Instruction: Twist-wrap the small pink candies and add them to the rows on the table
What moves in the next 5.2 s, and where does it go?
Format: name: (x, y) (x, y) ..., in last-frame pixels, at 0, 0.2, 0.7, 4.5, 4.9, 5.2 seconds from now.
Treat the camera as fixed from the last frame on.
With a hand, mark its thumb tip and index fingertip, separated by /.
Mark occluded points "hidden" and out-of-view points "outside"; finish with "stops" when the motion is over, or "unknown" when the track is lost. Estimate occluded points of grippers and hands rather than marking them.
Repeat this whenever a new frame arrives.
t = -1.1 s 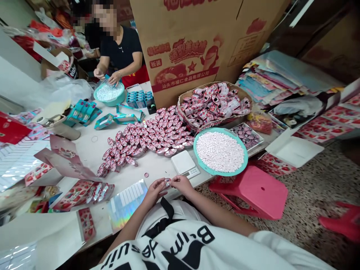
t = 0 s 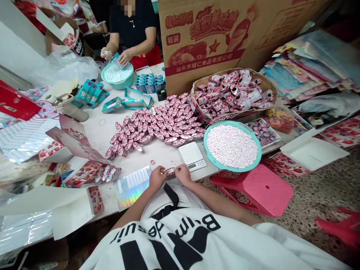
pink oval candy tin: (170, 172) (171, 172) (171, 171) (103, 190) stops
holographic sticker strip: hidden hidden hidden hidden (122, 186) (134, 177)

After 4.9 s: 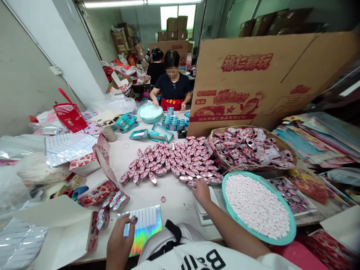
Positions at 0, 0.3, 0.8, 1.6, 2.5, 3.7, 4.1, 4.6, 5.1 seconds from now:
pink oval candy tin: (193, 184) (192, 185) (193, 184) (176, 194) (179, 211) stops
holographic sticker strip: (133, 219) (146, 212) (142, 210) (145, 202) (177, 213) (179, 210) stops
left hand: (132, 224)/(132, 222) (141, 215)/(141, 221) (140, 214)/(137, 222) (144, 205)/(142, 205) (176, 211)/(175, 213) stops
right hand: (196, 189)/(194, 182) (197, 185)/(191, 183) (203, 185)/(195, 181) (184, 197)/(179, 194) (181, 211)/(179, 210) (184, 209)/(181, 211) (184, 210)/(183, 201) (185, 210)/(184, 206) (185, 209)/(184, 205)

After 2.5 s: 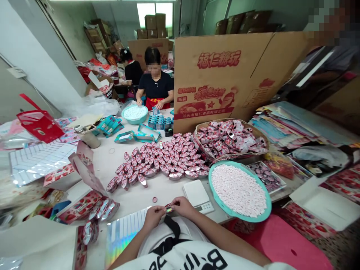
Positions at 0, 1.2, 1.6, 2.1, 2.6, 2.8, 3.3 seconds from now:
left hand: (166, 209)/(166, 211) (167, 207)/(166, 208) (167, 207)/(167, 209) (166, 208)/(166, 209) (167, 208)/(168, 209) (167, 208)/(167, 209) (166, 208)/(162, 203)
right hand: (172, 207)/(170, 207) (175, 205)/(172, 207) (175, 205)/(173, 198) (176, 205)/(174, 202) (176, 204)/(174, 201) stops

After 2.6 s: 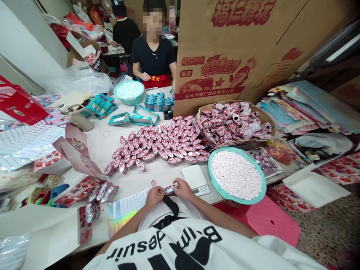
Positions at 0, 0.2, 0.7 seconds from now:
left hand: (166, 191)/(166, 192) (165, 191)/(166, 192) (164, 191)/(160, 186)

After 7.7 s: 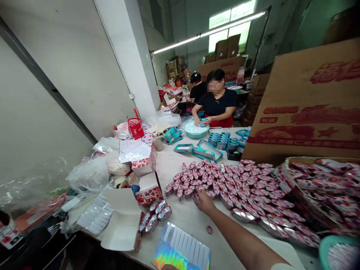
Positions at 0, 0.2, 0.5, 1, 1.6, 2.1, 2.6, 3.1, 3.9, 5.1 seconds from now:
pink oval candy tin: (197, 200) (209, 221) (220, 237) outside outside outside outside outside outside outside
holographic sticker strip: hidden (183, 262) (201, 248) outside outside outside outside outside outside outside
right hand: (199, 200)/(195, 191) (213, 224)/(204, 213) unknown

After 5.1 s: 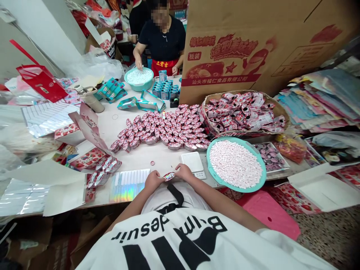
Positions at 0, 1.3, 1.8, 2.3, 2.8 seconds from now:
pink oval candy tin: (169, 176) (169, 176) (144, 171) (91, 180) (88, 180)
left hand: (165, 179)/(160, 178) (168, 178)/(171, 173) (141, 178)/(143, 170) (106, 181)/(101, 179) (104, 177)/(100, 171)

